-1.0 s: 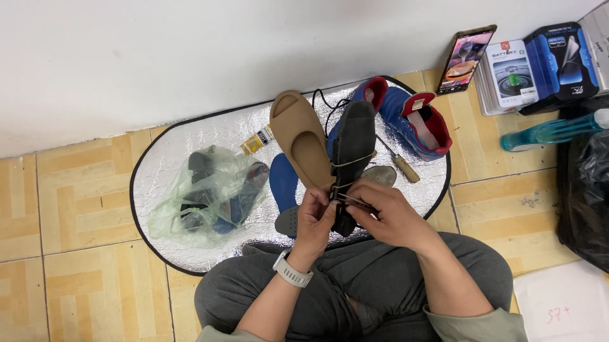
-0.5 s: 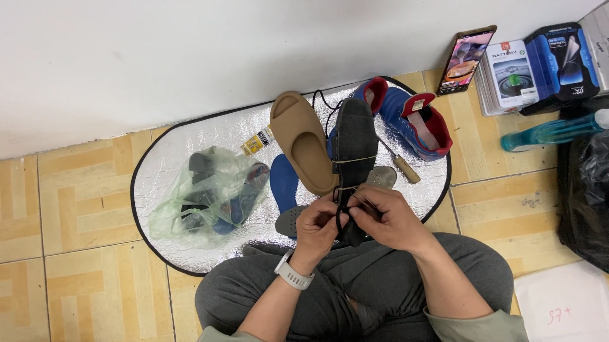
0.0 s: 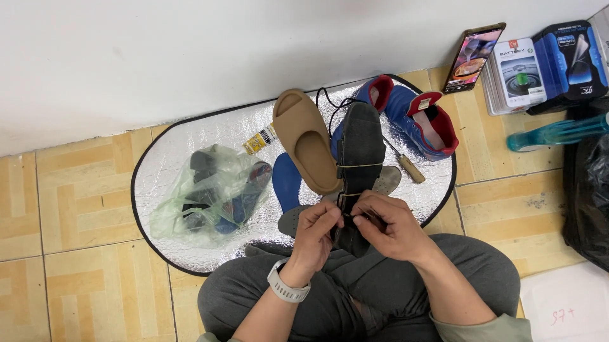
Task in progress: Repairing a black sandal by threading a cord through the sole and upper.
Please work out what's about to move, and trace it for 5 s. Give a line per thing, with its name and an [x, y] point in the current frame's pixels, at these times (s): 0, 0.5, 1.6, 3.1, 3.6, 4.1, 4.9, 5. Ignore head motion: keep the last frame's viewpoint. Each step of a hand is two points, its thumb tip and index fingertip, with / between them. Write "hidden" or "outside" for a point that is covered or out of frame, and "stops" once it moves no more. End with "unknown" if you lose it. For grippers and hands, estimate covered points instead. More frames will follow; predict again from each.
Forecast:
black sandal: [360, 173] [363, 175] [351, 187] [385, 197] [388, 197] [380, 195] [368, 223] [371, 224]
metal tweezers: hidden hidden hidden [354, 244] [361, 245] [351, 242] [377, 221] [379, 222]
left hand: [334, 204]/[341, 225] [344, 220]/[337, 244] [339, 228]/[340, 225] [348, 217]/[346, 219] [348, 230]/[348, 229] [355, 230]/[345, 199] [356, 240]/[368, 215] [359, 245]/[372, 214]
right hand: [357, 215]/[352, 220] [362, 217]/[356, 218] [356, 223]/[350, 227] [369, 217]/[346, 218] [378, 243]/[364, 229] [366, 232]/[371, 229] [368, 229]/[366, 229] [372, 233]/[372, 233]

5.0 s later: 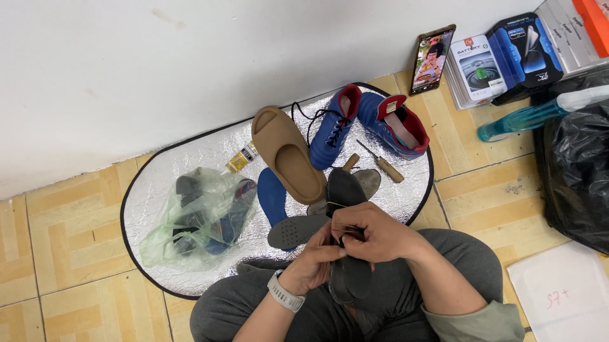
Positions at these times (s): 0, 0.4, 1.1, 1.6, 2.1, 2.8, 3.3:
black sandal: [348, 233] [346, 236] [344, 234] [336, 229] [342, 234] [344, 235] [337, 232]
metal tweezers: [352, 231] [347, 244] [341, 245] [343, 223] [334, 246] [359, 239] [377, 239]
left hand: [341, 254]/[352, 222] [336, 259]/[356, 227] [335, 252]/[349, 218] [327, 253]/[337, 212] [341, 261]/[343, 219] [343, 261]/[342, 213] [339, 258]/[338, 209]
right hand: [346, 242]/[346, 243] [346, 253]/[344, 249] [348, 253]/[342, 245] [334, 246]/[329, 235] [352, 254]/[342, 247] [361, 260]/[366, 259] [370, 260]/[375, 257]

